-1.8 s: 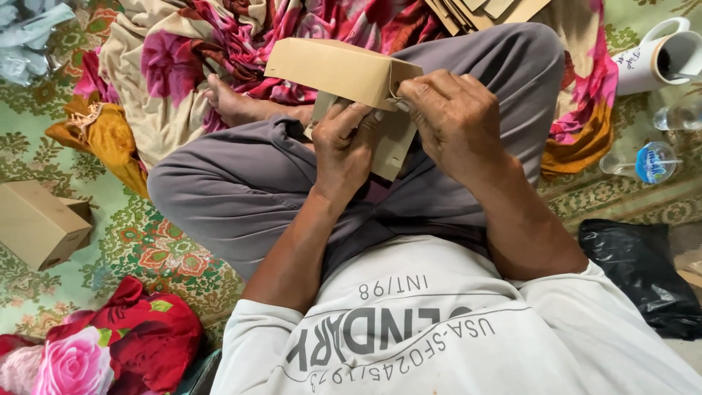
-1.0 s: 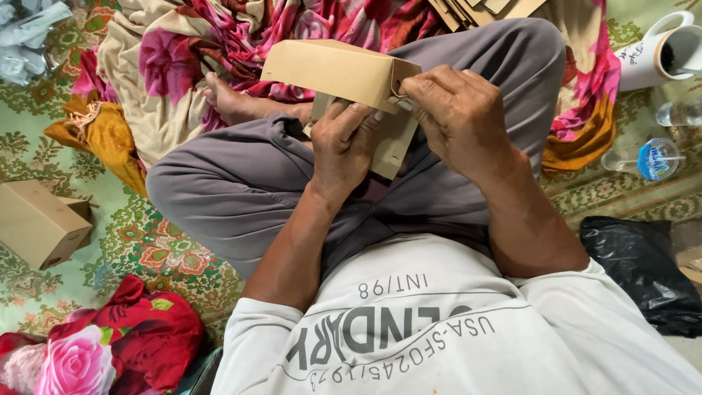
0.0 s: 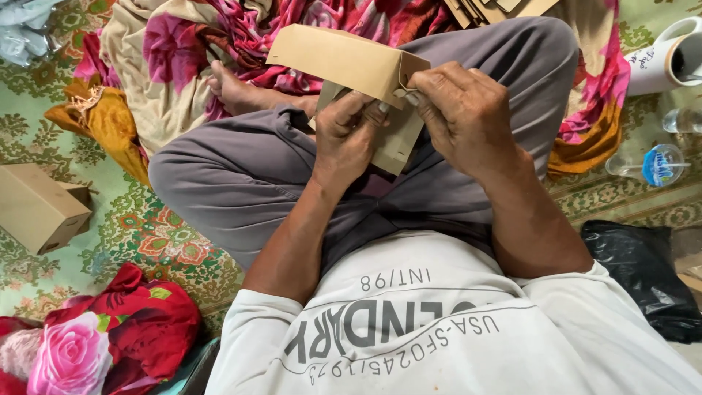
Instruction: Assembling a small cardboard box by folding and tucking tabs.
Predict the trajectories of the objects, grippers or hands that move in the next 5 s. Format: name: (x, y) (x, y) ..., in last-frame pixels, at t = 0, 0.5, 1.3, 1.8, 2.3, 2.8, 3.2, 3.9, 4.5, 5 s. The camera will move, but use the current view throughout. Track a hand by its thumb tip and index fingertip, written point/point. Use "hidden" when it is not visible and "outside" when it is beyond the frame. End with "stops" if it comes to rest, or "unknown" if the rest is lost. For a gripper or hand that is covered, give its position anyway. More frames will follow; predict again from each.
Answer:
small tan cardboard box, partly folded: (358, 81) (358, 78) (363, 84) (363, 76) (363, 76) (372, 78) (368, 71) (366, 74) (355, 74) (347, 75)
left hand: (384, 103)/(386, 115) (377, 101)/(381, 114) (382, 119)/(379, 131) (373, 97)/(382, 97) (373, 91)/(389, 100) (387, 110)/(402, 101) (395, 109)/(392, 94) (387, 107)/(389, 110) (388, 106)/(385, 110) (387, 107)/(375, 77)
right hand: (412, 91)/(413, 87) (408, 93)/(408, 88) (407, 92)/(416, 86) (399, 106)/(393, 94) (394, 108)/(393, 84) (404, 98)/(396, 90) (409, 85)/(407, 78) (408, 86)/(419, 68) (397, 94)/(403, 91) (387, 94)/(391, 86)

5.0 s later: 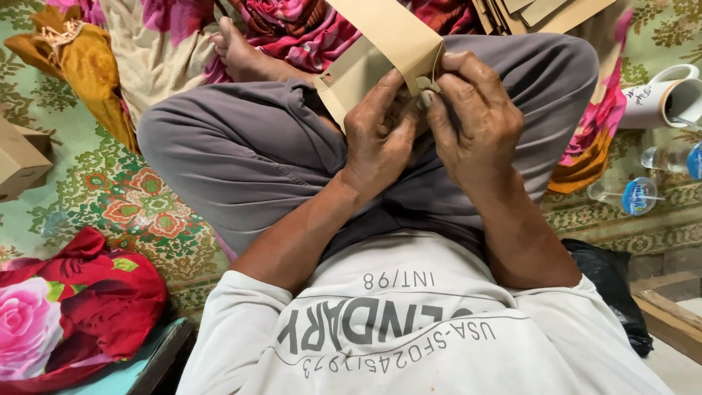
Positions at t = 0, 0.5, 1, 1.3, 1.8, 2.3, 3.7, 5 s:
left hand: (416, 101)/(412, 67) (404, 98)/(411, 76) (401, 92)/(413, 91) (405, 90)/(410, 92) (398, 102)/(415, 102) (404, 78)/(414, 116) (403, 78)/(409, 89) (402, 94)/(410, 88)
right hand: (429, 87)/(434, 79) (424, 86)/(430, 77) (435, 85)/(437, 74) (435, 83)/(434, 74) (437, 88)/(436, 76) (432, 93)/(435, 78) (418, 91)/(424, 86) (441, 97)/(439, 88)

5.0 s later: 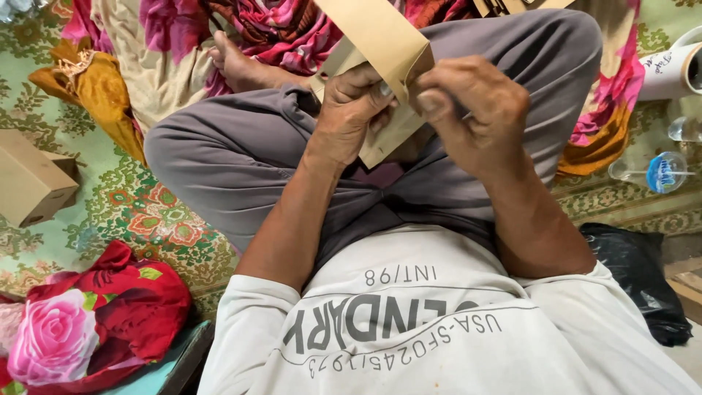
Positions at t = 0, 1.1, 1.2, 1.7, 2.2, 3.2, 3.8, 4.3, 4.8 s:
small tan cardboard box, partly folded: (376, 60) (386, 63) (391, 60) (370, 69) (352, 60) stops
left hand: (391, 89)/(398, 82) (382, 84)/(399, 113) (386, 88)/(400, 107) (349, 59)/(346, 91) (309, 43)/(316, 75) (362, 54)/(373, 62) (349, 48)/(371, 81) (348, 50)/(373, 78) (340, 47)/(363, 87)
right hand: (424, 89)/(423, 81) (420, 76)/(426, 42) (427, 68)/(432, 39) (420, 67)/(420, 54) (369, 116)/(401, 53) (418, 76)/(415, 39) (412, 77)/(416, 50) (428, 63)/(419, 55) (411, 70)/(416, 57)

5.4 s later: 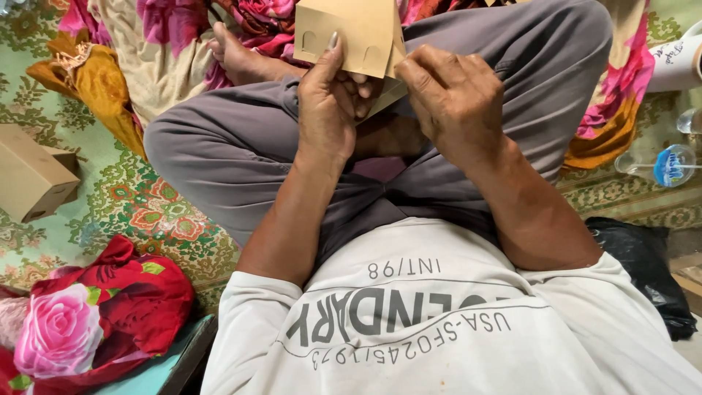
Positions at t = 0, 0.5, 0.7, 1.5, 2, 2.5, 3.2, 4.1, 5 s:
small tan cardboard box, partly folded: (351, 42) (349, 41) (355, 43) (358, 44) (353, 42) (376, 55) (369, 49) (397, 38) (387, 40)
left hand: (336, 37)/(355, 71) (347, 41)/(364, 72) (353, 44)/(369, 70) (357, 46)/(378, 66) (356, 45)/(371, 74) (377, 54)/(375, 78) (404, 72)/(375, 113) (442, 101)/(426, 66) (415, 84)/(418, 75)
right hand: (408, 71)/(399, 61) (410, 73)/(407, 66) (410, 81)/(409, 70) (402, 80)/(412, 84) (406, 67)/(410, 68) (406, 82)/(426, 57) (407, 90)/(422, 97) (481, 21)/(477, 47) (423, 72)/(440, 85)

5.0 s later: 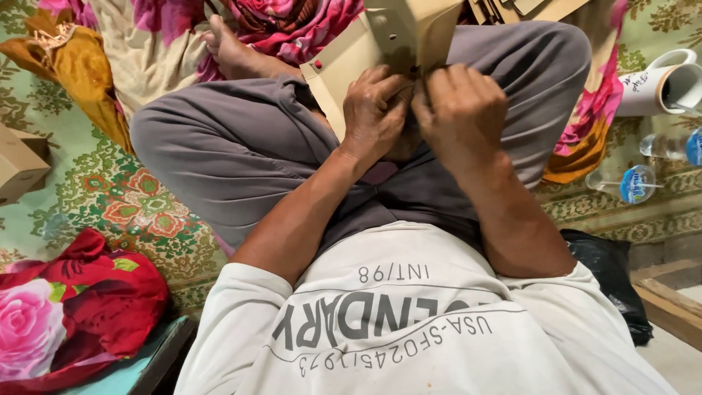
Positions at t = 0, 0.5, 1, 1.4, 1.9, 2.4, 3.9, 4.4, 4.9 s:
small tan cardboard box, partly folded: (386, 46) (381, 47) (370, 56) (366, 58) (368, 60) (381, 59) (357, 20) outside (351, 37)
left hand: (410, 91)/(413, 83) (402, 93)/(410, 88) (397, 95)/(407, 85) (403, 99)/(391, 89) (412, 97)/(402, 87) (406, 95)/(412, 98) (374, 35)/(375, 51) (339, 5)/(346, 14) (342, 45)/(343, 57)
right hand: (419, 80)/(435, 93) (421, 61)/(441, 63) (417, 71)/(426, 33) (426, 79)/(420, 51) (434, 81)/(426, 58) (428, 80)/(429, 55) (385, 112)/(419, 54) (373, 113)/(393, 65) (391, 108)/(391, 71)

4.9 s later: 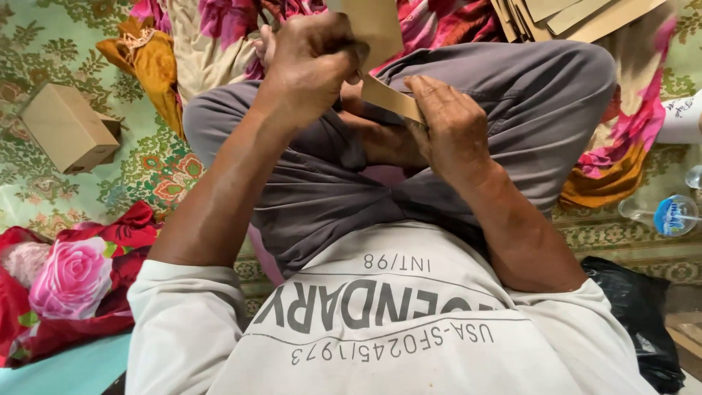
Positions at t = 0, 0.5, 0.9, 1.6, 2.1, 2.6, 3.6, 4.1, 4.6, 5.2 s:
small tan cardboard box, partly folded: (371, 46) (384, 55) (398, 56) (440, 76) (440, 80) (442, 78) (437, 81) (440, 93) stops
left hand: (361, 52)/(362, 62) (346, 89)/(342, 95) (344, 105)/(351, 104) (427, 110)/(426, 118) (429, 165)/(408, 121) (406, 139)/(420, 115) (423, 133)/(424, 136) (427, 146)/(431, 151) (431, 143)/(435, 137) (435, 134)/(439, 128)
right hand: (404, 111)/(407, 78) (382, 151)/(394, 111) (418, 105)/(433, 78) (457, 124)/(464, 117) (462, 115)/(473, 121) (459, 121)/(467, 120) (487, 120)/(493, 112) (450, 140)/(450, 164) (455, 145)/(450, 158) (457, 141)/(452, 144)

